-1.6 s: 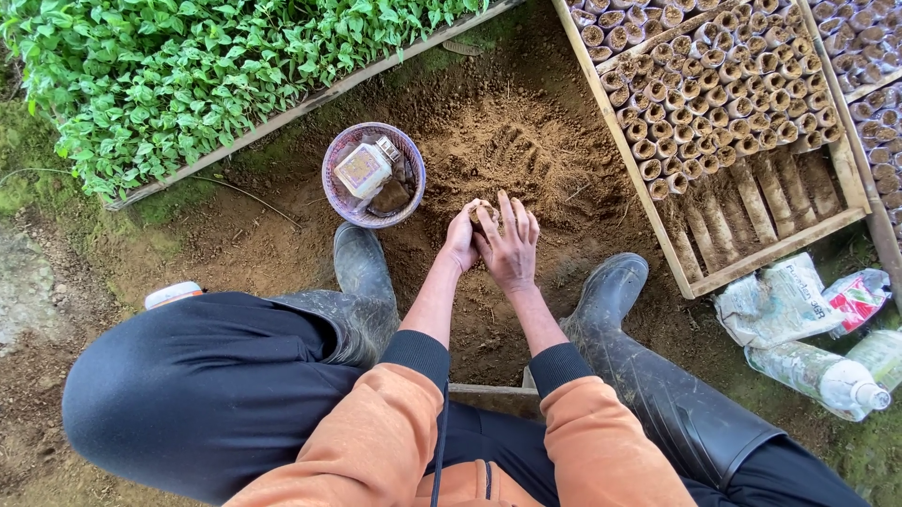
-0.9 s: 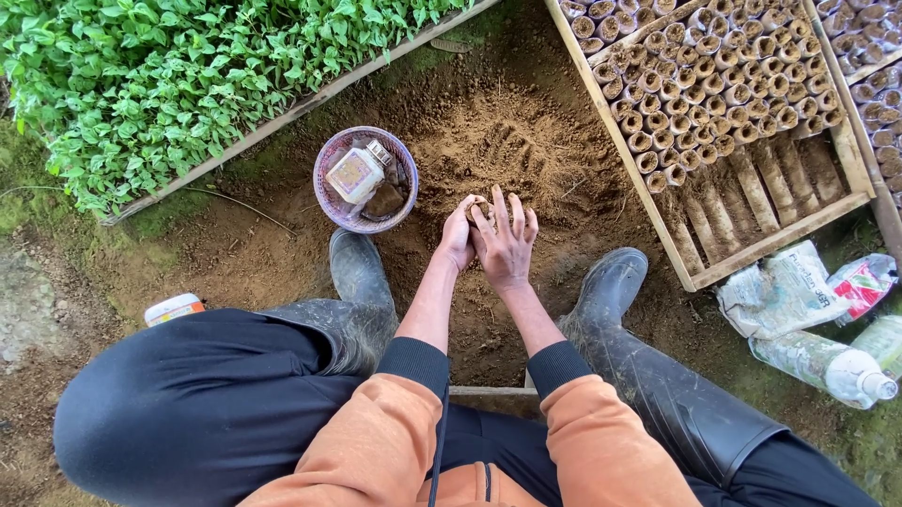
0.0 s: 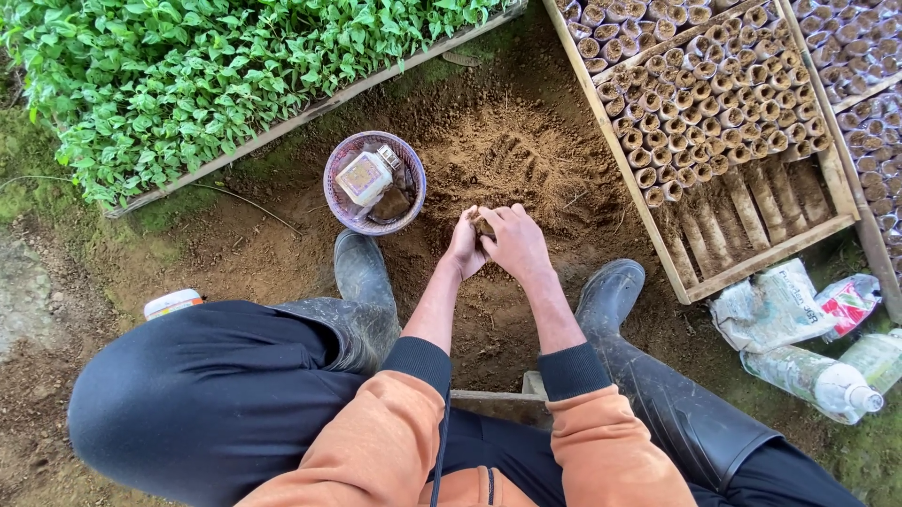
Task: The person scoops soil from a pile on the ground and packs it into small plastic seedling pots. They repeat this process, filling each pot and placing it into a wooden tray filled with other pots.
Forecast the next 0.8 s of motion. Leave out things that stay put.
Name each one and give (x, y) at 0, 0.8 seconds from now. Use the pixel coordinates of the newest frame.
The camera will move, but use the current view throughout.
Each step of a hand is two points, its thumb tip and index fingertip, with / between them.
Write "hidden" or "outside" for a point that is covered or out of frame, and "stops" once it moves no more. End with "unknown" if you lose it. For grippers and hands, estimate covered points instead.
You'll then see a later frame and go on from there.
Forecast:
small soil-filled seedling pot: (482, 228) (564, 222)
left hand: (471, 208)/(493, 217) (483, 221)/(488, 235)
right hand: (487, 241)/(483, 211) (553, 231)/(558, 215)

